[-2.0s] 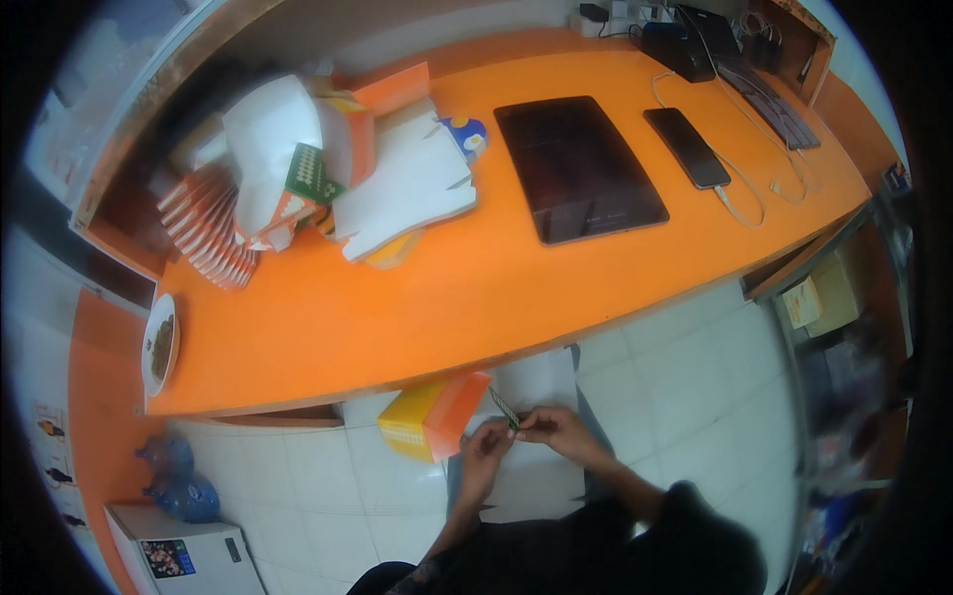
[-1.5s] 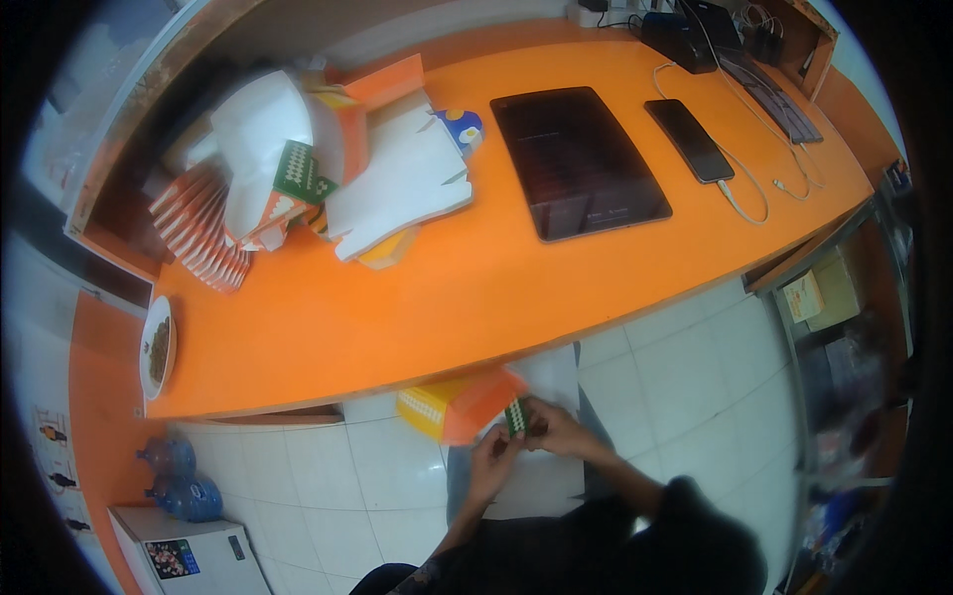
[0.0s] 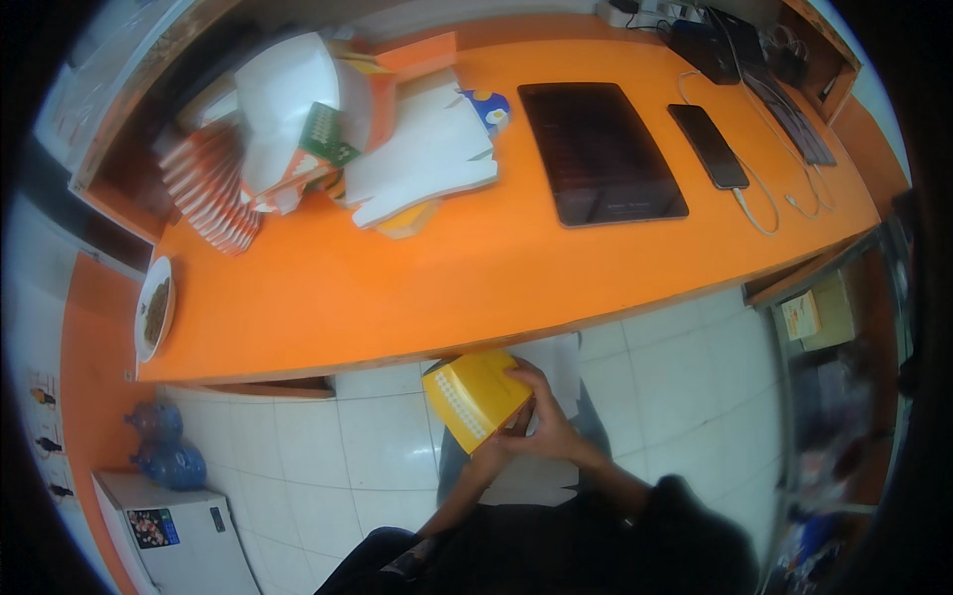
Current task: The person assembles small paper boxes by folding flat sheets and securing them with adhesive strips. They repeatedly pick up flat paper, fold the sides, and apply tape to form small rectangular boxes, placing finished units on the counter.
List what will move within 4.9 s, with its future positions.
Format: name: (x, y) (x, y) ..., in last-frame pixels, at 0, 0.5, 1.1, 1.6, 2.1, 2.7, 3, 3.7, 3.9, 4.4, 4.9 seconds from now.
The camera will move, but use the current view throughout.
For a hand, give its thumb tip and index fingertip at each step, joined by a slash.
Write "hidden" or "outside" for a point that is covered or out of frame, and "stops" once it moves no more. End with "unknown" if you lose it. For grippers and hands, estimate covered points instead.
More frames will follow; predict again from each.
yellow, orange and green paper box: (476, 399) (485, 397) (475, 403) (475, 393) (475, 394) (479, 407) (480, 400) (504, 390) (505, 395) (502, 404) (490, 399)
left hand: (528, 414)/(525, 398) (519, 414)/(519, 392) (513, 422)/(513, 403) (507, 398)/(499, 389) (503, 402)/(500, 390) (506, 407)/(499, 393) (506, 408)/(507, 397) (506, 388)/(499, 378) (501, 384)/(495, 384) (495, 394)/(489, 391) (513, 400)/(508, 394)
right hand: (496, 438)/(510, 371) (510, 413)/(532, 362) (521, 390)/(523, 378) (523, 391)/(524, 385) (513, 399)/(513, 392) (515, 405)/(511, 397) (512, 408)/(512, 387) (523, 396)/(524, 371) (527, 397)/(528, 379) (521, 400)/(523, 386) (526, 393)/(523, 384)

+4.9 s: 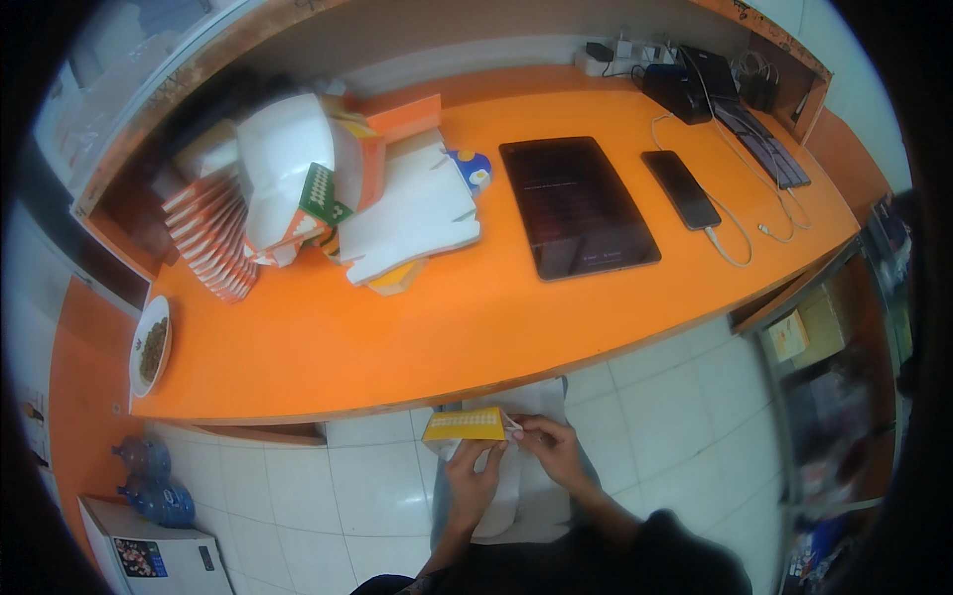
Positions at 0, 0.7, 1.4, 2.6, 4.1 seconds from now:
yellow, orange and green paper box: (479, 443) (464, 438) (469, 436) (462, 434) (466, 427)
left hand: (502, 444)/(497, 438) (498, 451)/(493, 443) (487, 445)/(485, 438) (481, 445)/(473, 443) (488, 451)/(485, 444)
right hand: (514, 437)/(511, 428) (514, 446)/(508, 434) (505, 445)/(504, 434) stops

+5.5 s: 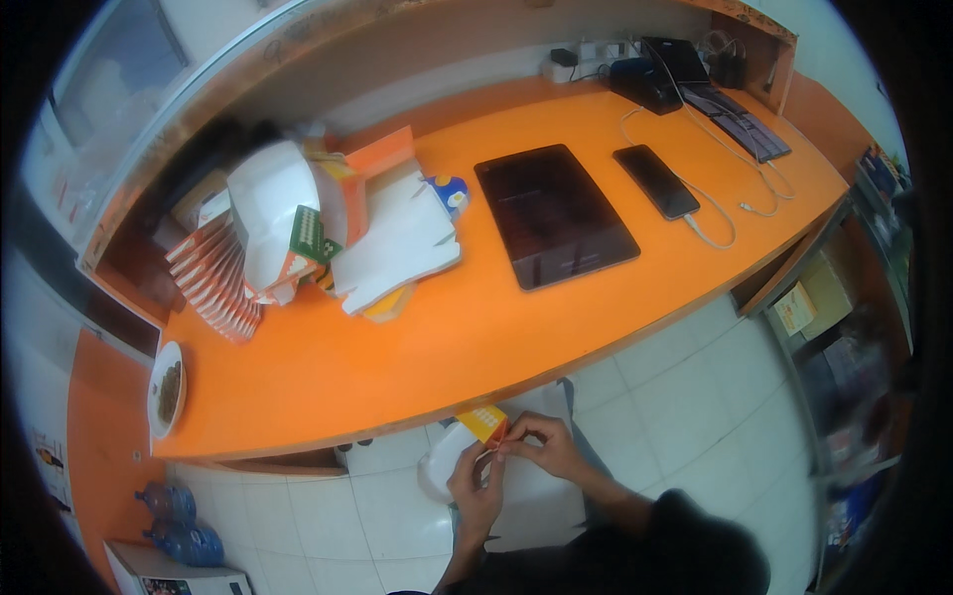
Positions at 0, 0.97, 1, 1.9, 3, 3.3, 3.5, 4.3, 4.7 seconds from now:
yellow, orange and green paper box: (466, 442) (503, 458) (506, 456) (510, 446) (445, 368) (433, 368) (416, 354) (210, 220) (218, 227)
left hand: (500, 455)/(488, 439) (497, 446)/(503, 438) (500, 445)/(504, 437) (489, 469)/(476, 457) (470, 482)/(444, 445) (449, 466)/(442, 454) (430, 459)/(424, 448) (273, 250)/(255, 228) (330, 377)/(327, 380)
right hand: (502, 448)/(505, 444) (520, 436)/(519, 406) (526, 426)/(526, 400) (532, 456)/(546, 420) (508, 471)/(495, 422) (499, 459)/(487, 437) (494, 457)/(483, 417) (541, 437)/(535, 424) (549, 411)/(573, 373)

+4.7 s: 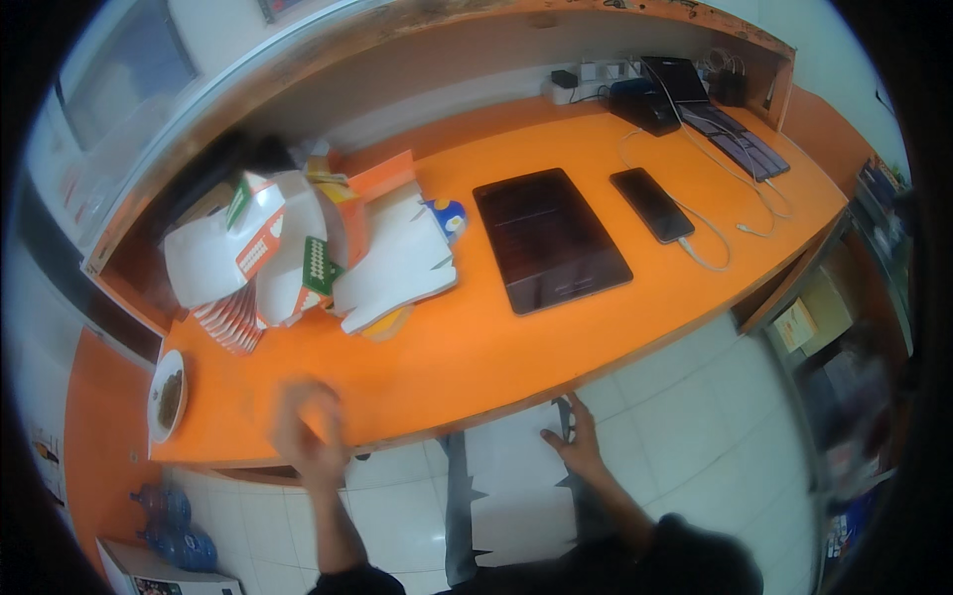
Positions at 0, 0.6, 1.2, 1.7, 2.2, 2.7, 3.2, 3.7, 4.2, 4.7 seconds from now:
yellow, orange and green paper box: (223, 245) (223, 245) (227, 356) (236, 327) (243, 335) stops
left hand: (328, 394)/(325, 396) (399, 474)/(386, 466) (300, 392)/(282, 375) (272, 384)/(263, 365) (265, 399)/(239, 390) (468, 456)/(440, 440) (501, 468)/(512, 443) (479, 465)/(474, 467) (491, 465)/(488, 467) (503, 476)/(503, 464)
right hand: (543, 431)/(568, 394) (535, 428)/(547, 395) (540, 433)/(551, 402) (547, 430)/(550, 406) (551, 419)/(548, 408) (543, 430)/(548, 417) (512, 436)/(513, 427) (504, 452)/(507, 448) (502, 472)/(504, 463) (512, 474)/(512, 461)

